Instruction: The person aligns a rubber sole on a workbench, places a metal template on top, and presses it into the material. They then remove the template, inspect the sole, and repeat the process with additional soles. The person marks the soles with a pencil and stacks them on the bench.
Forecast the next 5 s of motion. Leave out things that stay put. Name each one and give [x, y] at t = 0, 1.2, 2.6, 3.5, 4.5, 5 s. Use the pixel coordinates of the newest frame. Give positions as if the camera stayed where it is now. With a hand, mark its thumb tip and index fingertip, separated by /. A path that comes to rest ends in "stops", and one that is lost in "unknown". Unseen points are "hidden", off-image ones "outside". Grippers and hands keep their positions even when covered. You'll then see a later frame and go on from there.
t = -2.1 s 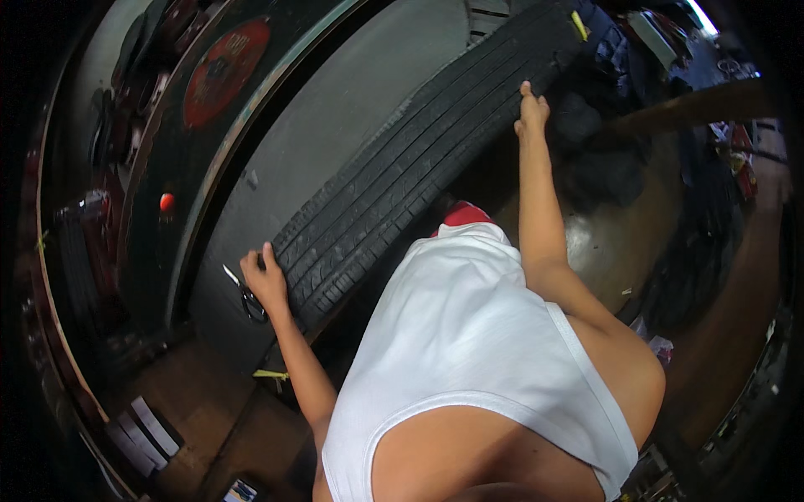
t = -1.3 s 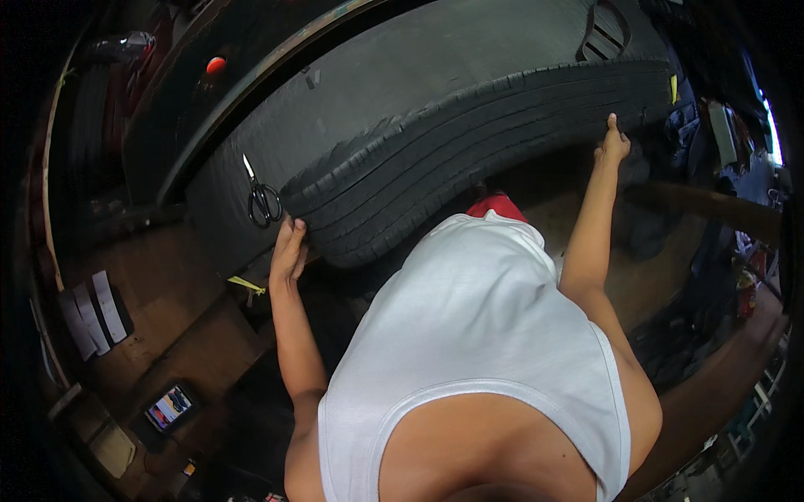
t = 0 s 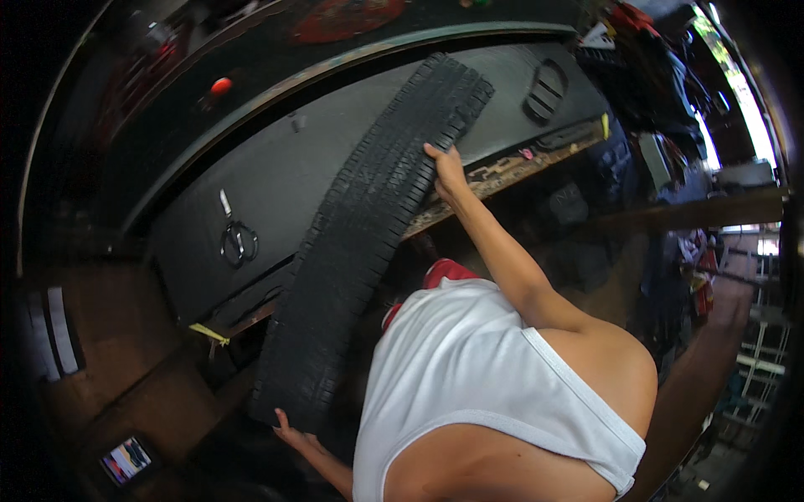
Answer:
black tire tread strip: [358, 226] [428, 160] [416, 108] stops
sole-shaped metal cutting die: [545, 92] [545, 92] [545, 92] [423, 83] [410, 118] [410, 120]
left hand: [278, 407]/[270, 403] [439, 241]/[437, 235] [393, 217]/[378, 216] [404, 231]/[397, 235] [397, 118]/[385, 133] [393, 123]/[384, 135]
right hand: [423, 142]/[429, 130] [459, 229]/[457, 224] [495, 115]/[519, 92] [457, 155]/[437, 114] [457, 181]/[434, 117] [458, 181]/[433, 118]

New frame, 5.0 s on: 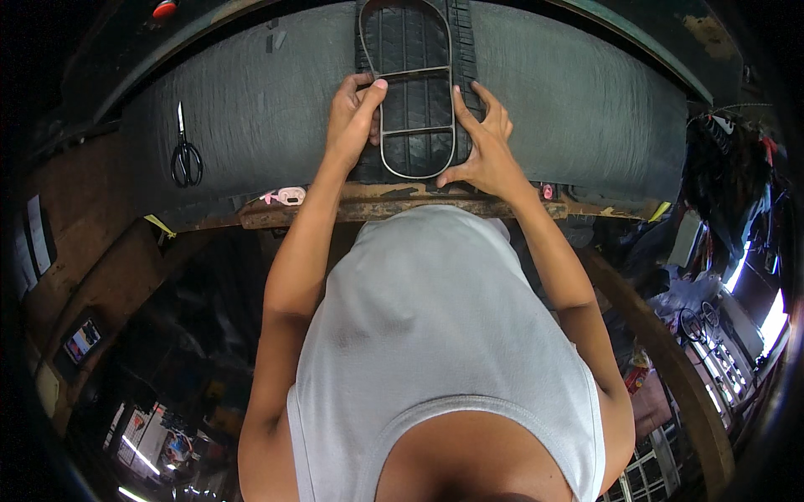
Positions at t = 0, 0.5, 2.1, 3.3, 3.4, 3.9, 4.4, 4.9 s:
black tire tread strip: [415, 88] [415, 88] [415, 88] [413, 101] [413, 106] [415, 128] stops
sole-shaped metal cutting die: [411, 85] [416, 84] [413, 86] [411, 86] [410, 87] [413, 119] stops
left hand: [385, 81]/[378, 82] [389, 79]/[381, 80] [393, 89]/[381, 83] [384, 80]/[367, 99] [383, 78]/[366, 96] [184, 72]/[197, 63] [117, 100]/[90, 100] [129, 98]/[105, 96]
right hand: [430, 190]/[449, 93] [439, 181]/[453, 91] [440, 163]/[451, 98] [434, 148]/[492, 85] [432, 144]/[493, 81] [470, 115]/[523, 57] [636, 37]/[700, 44] [632, 44]/[692, 49]

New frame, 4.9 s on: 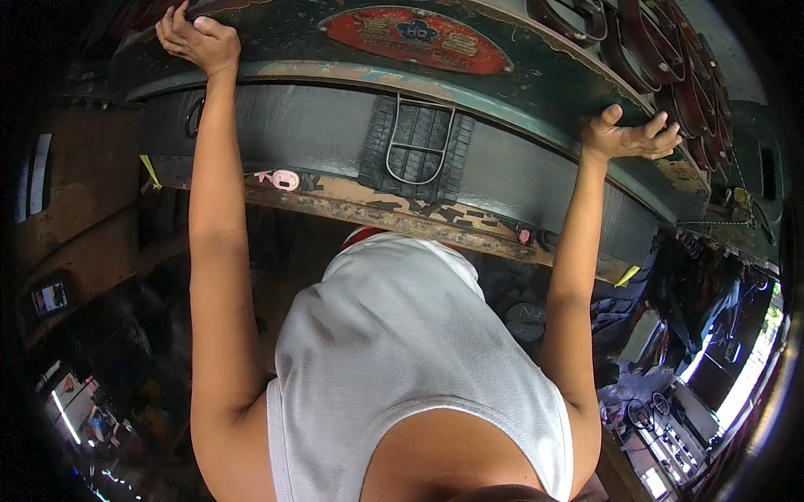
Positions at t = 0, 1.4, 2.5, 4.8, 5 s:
left hand: [205, 15]/outside [206, 21]/[194, 9] [205, 21]/[212, 15] [219, 25]/[201, 12] [216, 25]/[195, 14]
right hand: [613, 103]/[665, 110] [610, 108]/[654, 111] [657, 126]/[660, 133] unknown

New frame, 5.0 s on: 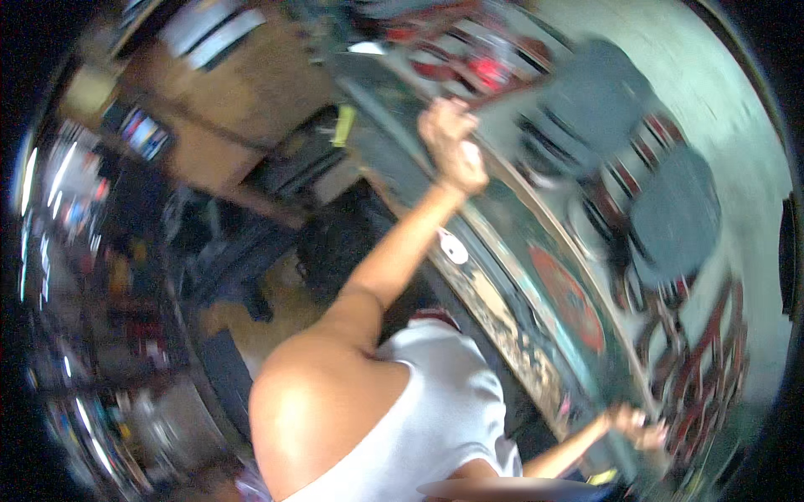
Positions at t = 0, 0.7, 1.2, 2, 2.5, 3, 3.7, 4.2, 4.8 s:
black tire tread strip: [530, 347] [530, 347] [530, 347] [530, 347] [530, 347] [530, 347] [530, 347] [530, 347] [589, 308]
sole-shaped metal cutting die: [531, 349] [531, 349] [531, 349] [531, 349] [583, 305] [588, 302] [592, 305] [628, 372] [606, 389]
left hand: [476, 144]/[472, 116] [446, 167]/[443, 146] [463, 270]/[469, 264] [462, 275]/[457, 264] [481, 279]/[475, 278] [530, 295]/[532, 282] [527, 305]/[526, 293] [525, 290]/[522, 280] [559, 302]/[552, 292]
right hand: [647, 418]/[667, 418] [584, 397]/[599, 396] [514, 362]/[539, 360] [505, 375]/[534, 369] [516, 334]/[551, 315] [553, 304]/[554, 316] [590, 325]/[572, 332] [620, 394]/[601, 392] [590, 385]/[578, 392]

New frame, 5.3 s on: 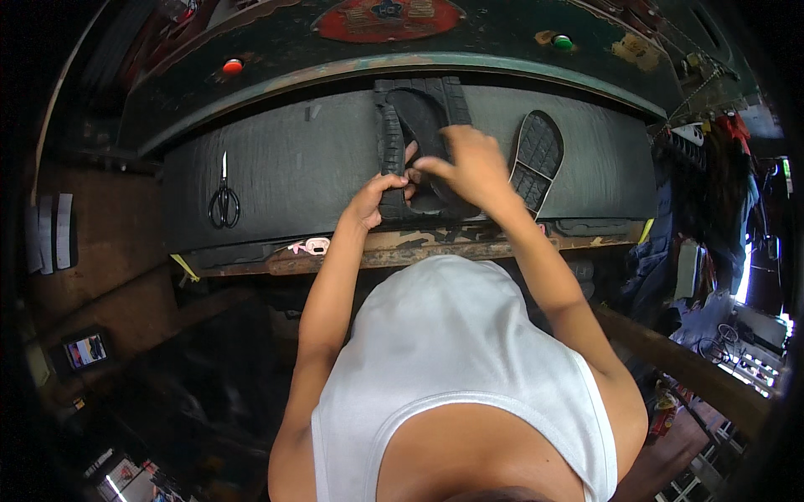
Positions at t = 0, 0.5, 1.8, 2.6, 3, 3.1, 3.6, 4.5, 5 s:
sole-shaped metal cutting die: [535, 166] [535, 166] [530, 165] [608, 170] stops
black rubber sole: [535, 163] [535, 163] [532, 160] [543, 171] [578, 163] [587, 162] [631, 153] [607, 176] [591, 168]
black rubber sole: [421, 132] [432, 123] [441, 164] [475, 146] [516, 163] [513, 167] [584, 156] [562, 165] [539, 149]
left hand: [402, 183]/[413, 150] [404, 183]/[406, 152] [417, 175]/[429, 157] [501, 175]/[468, 145] [524, 197]/[497, 163] [521, 191]/[488, 165] [595, 208]/[595, 168] [585, 187]/[577, 146] [579, 175]/[554, 139]
right hand: [424, 165]/[452, 137] [445, 161]/[450, 150] [505, 209]/[513, 185] [584, 193]/[587, 193] [576, 191]/[582, 179] [562, 195]/[564, 183] [620, 169]/[599, 135] [599, 146]/[579, 126] [580, 139]/[575, 117]

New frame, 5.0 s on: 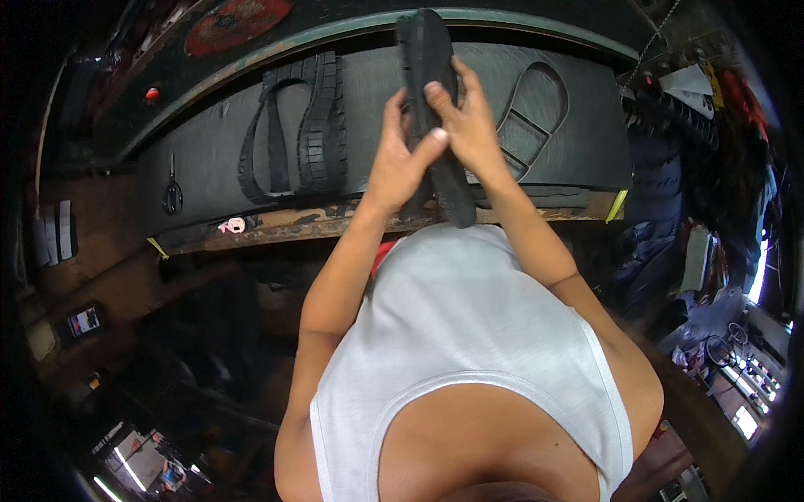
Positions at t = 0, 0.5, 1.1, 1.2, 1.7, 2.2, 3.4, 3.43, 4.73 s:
black rubber sole: [440, 115] [406, 142] [439, 133] [441, 123] [450, 112] [450, 95] hidden hidden hidden
black rubber sole: [411, 107] [390, 138] [416, 134] [417, 124] [393, 111] [422, 107] hidden hidden hidden
left hand: [431, 128]/[412, 91] [384, 135]/[402, 129] [405, 129]/[417, 115] [407, 122]/[411, 103] [405, 146]/[400, 113] [442, 166]/[415, 100] unknown
right hand: [434, 83]/[453, 59] [412, 120]/[434, 54] [436, 137]/[451, 67] [435, 140]/[453, 65] [463, 121]/[469, 84] [464, 90]/[444, 80] [422, 160]/[419, 149] [417, 165]/[415, 153] [380, 277]/[407, 238]

